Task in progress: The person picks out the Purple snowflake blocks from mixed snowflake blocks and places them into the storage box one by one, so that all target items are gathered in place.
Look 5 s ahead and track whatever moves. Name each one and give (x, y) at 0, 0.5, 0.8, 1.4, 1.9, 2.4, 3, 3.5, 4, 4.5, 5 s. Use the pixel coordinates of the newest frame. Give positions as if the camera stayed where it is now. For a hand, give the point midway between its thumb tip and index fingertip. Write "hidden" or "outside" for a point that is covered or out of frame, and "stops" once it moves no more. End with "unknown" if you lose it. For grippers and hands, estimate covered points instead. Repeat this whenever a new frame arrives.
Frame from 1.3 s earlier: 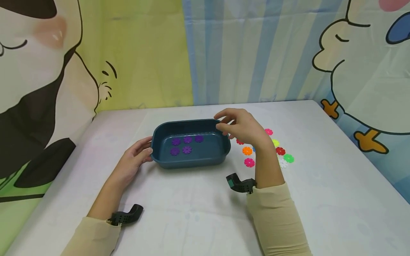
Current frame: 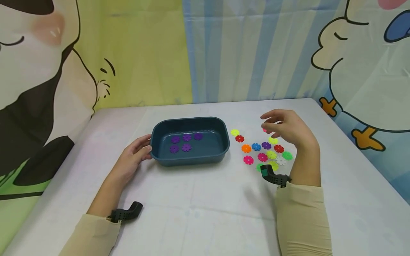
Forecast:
purple snowflake block: (267, 146) (267, 146) (267, 146) (266, 145) (267, 145) (267, 137) (265, 133) (262, 127) (255, 124) (254, 120) (245, 119)
right hand: (260, 122) (269, 131) (269, 134) (265, 145) (267, 146) (266, 140) (262, 134) (259, 125) (254, 121) (252, 118) (243, 116)

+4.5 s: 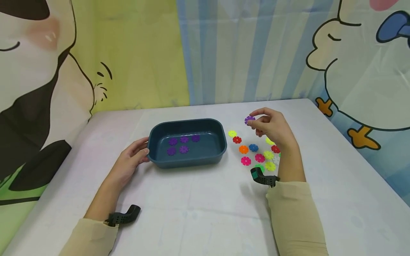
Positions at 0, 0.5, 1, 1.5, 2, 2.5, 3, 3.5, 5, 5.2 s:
purple snowflake block: (250, 121) (241, 119) (228, 119) (216, 120) (204, 125) (196, 135) (194, 138) (195, 144) (195, 148) (195, 148)
right hand: (248, 119) (239, 117) (227, 118) (215, 119) (202, 124) (194, 134) (192, 136) (193, 143) (191, 136) (192, 133)

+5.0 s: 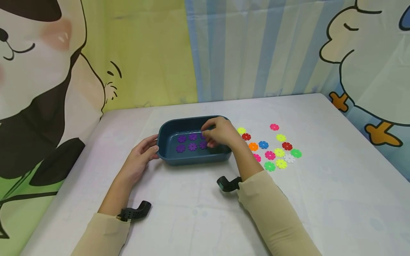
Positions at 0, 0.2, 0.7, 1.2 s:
right hand: (200, 133) (201, 131) (202, 129) (207, 122)

